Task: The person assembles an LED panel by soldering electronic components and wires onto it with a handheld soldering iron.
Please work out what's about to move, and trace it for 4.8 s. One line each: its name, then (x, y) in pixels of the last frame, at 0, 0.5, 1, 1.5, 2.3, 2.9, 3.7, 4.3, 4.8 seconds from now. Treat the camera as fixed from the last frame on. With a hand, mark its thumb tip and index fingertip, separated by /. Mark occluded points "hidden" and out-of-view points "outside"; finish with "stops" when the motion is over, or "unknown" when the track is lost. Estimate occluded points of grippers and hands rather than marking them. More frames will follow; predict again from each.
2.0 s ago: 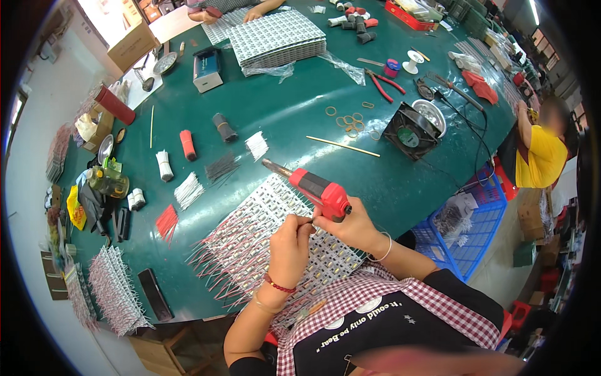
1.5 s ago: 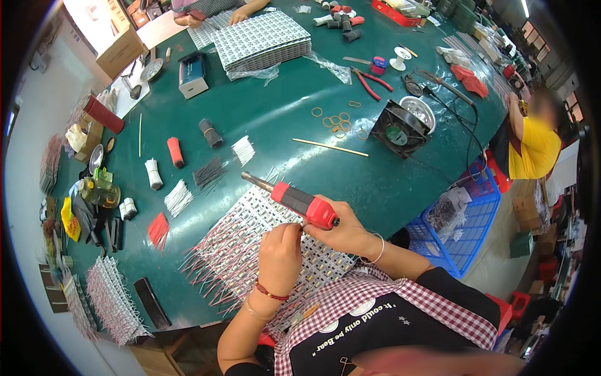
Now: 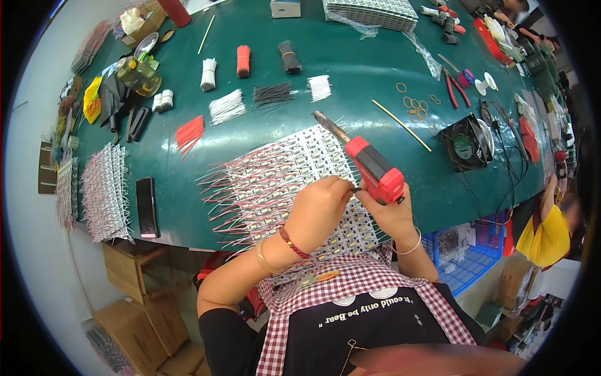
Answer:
red and black soldering gun: (368, 162) (369, 164) (377, 159) (375, 157) (354, 167) (357, 165) (362, 170) (409, 140) (403, 136)
small bunch of short black wires: (355, 190) (356, 191) (354, 192) (354, 196) (348, 195) (344, 196) (349, 197) (303, 157) (291, 138)
left hand: (348, 194)/(351, 186) (339, 201)/(351, 189) (349, 199)/(351, 193) (347, 199)/(349, 195) (341, 199)/(344, 195) (338, 200)/(341, 196) (344, 202)/(345, 195) (298, 160)/(298, 156) (283, 140)/(285, 136)
right hand: (357, 194)/(365, 183) (357, 195)/(363, 177) (361, 196)/(364, 186) (365, 189)/(363, 179) (352, 199)/(360, 170) (352, 200)/(355, 182) (352, 204)/(360, 178) (390, 167)/(388, 152) (398, 154)/(385, 147)

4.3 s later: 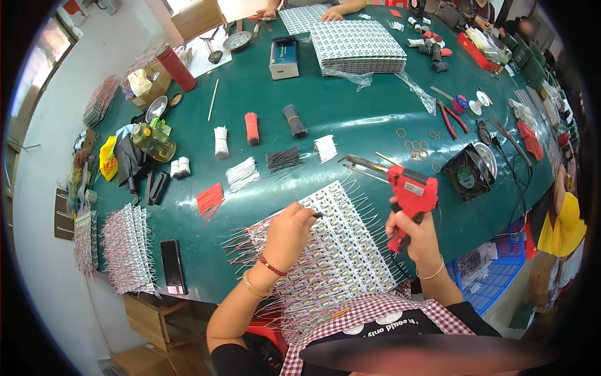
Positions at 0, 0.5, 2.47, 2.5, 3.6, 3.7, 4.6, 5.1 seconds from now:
red and black soldering gun: (409, 187) (403, 185) (380, 217) (381, 217) (396, 222) (391, 224) (389, 230) (383, 236)
small bunch of short black wires: (316, 215) (304, 199) (312, 198) (312, 198) (316, 203) stops
left hand: (312, 219)/(312, 215) (297, 200)/(298, 197) (303, 206)/(311, 197) (303, 206)/(311, 197) (309, 215)/(316, 207) stops
right hand: (394, 215)/(392, 201) (400, 203)/(389, 196) (370, 242)/(374, 233) (370, 242)/(374, 232) (385, 243)/(386, 232) (382, 246)/(383, 235) (377, 255)/(379, 244) (371, 258)/(377, 250)

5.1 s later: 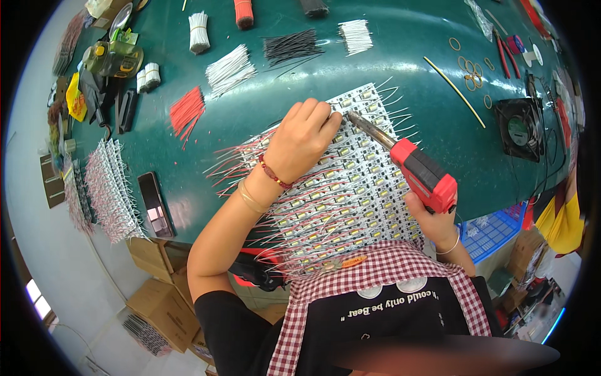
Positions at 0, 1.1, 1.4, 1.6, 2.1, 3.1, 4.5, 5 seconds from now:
red and black soldering gun: (420, 170) (449, 165) (519, 172) (563, 202) (549, 187) (422, 159) (434, 161) (435, 168)
left hand: (327, 127)/(336, 117) (328, 127)/(337, 116) (326, 128)/(337, 117) (314, 133)/(323, 121) (311, 133)/(323, 123) (321, 128)/(333, 117) stops
right hand: (402, 197)/(409, 187) (425, 189)/(427, 171) (503, 190)/(496, 161) (551, 198)/(552, 179) (539, 181)/(540, 170) (405, 188)/(410, 175) (412, 188)/(419, 173) (421, 191)/(418, 183)

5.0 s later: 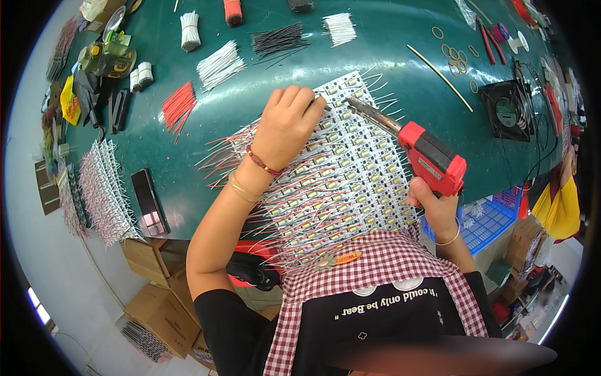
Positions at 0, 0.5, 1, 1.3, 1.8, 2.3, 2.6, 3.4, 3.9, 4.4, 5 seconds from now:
red and black soldering gun: (428, 154) (417, 159) (422, 162) (417, 163) (428, 162) (438, 170) (426, 172) (427, 176) (431, 177) (424, 177) (422, 177)
small bunch of short black wires: (321, 98) (331, 114) (332, 114) (332, 114) (333, 111) (334, 115) (337, 124) stops
left hand: (311, 113)/(321, 102) (321, 129)/(330, 117) (322, 128)/(332, 115) (322, 129)/(331, 115) (324, 128)/(331, 115) (322, 133)/(332, 117) (326, 139)/(338, 125) stops
right hand: (414, 178)/(411, 169) (401, 188)/(404, 176) (403, 189)/(406, 178) (400, 190)/(405, 178) (406, 190)/(412, 176) (421, 193)/(419, 174) (407, 198)/(411, 184) (405, 204)/(410, 192) stops

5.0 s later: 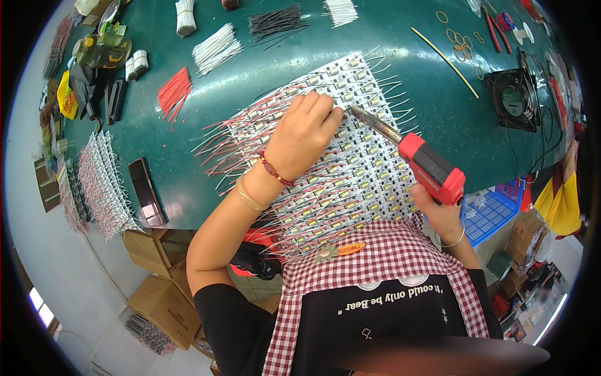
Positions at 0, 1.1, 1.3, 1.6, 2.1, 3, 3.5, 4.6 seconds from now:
red and black soldering gun: (427, 164) (430, 162) (425, 163) (441, 162) (445, 168) (432, 181) (435, 180) (432, 196)
small bunch of short black wires: (339, 108) (337, 108) (337, 109) (338, 107) (340, 109) (347, 121) (347, 121) (353, 136)
left hand: (330, 122)/(339, 113) (326, 123)/(337, 113) (327, 123)/(338, 113) (328, 123)/(338, 113) (327, 124)/(339, 113) (336, 136)/(345, 123) (336, 135)/(346, 123) (340, 151)/(352, 137)
right hand: (409, 191)/(415, 175) (410, 192)/(414, 173) (405, 194)/(412, 176) (422, 184)/(421, 174) (425, 193)/(423, 190) (409, 207)/(411, 194) (410, 206)/(413, 192) (408, 220)/(408, 204)

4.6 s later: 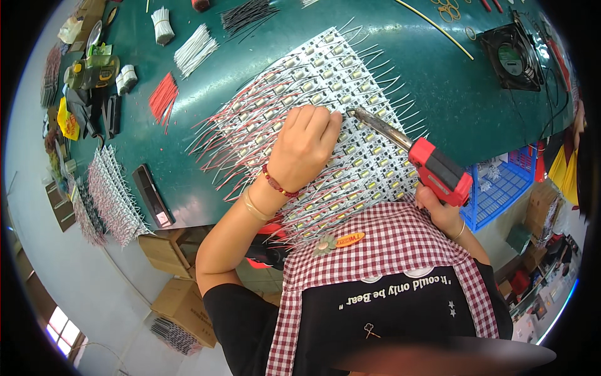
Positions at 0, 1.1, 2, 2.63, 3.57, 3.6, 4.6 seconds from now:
red and black soldering gun: (437, 169) (442, 179) (438, 183) (433, 183) (434, 183) (433, 183) (456, 166)
small bunch of short black wires: (341, 114) (347, 124) (348, 126) hidden (346, 126) (346, 126) hidden
left hand: (330, 130)/(340, 115) (335, 140)/(345, 125) (335, 139)/(344, 128) unknown
right hand: (414, 197)/(413, 180) (419, 202)/(418, 187) (415, 205)/(416, 191) (412, 206)/(412, 193) (412, 203)/(412, 191) (411, 203)/(411, 191) (437, 185)/(431, 158)

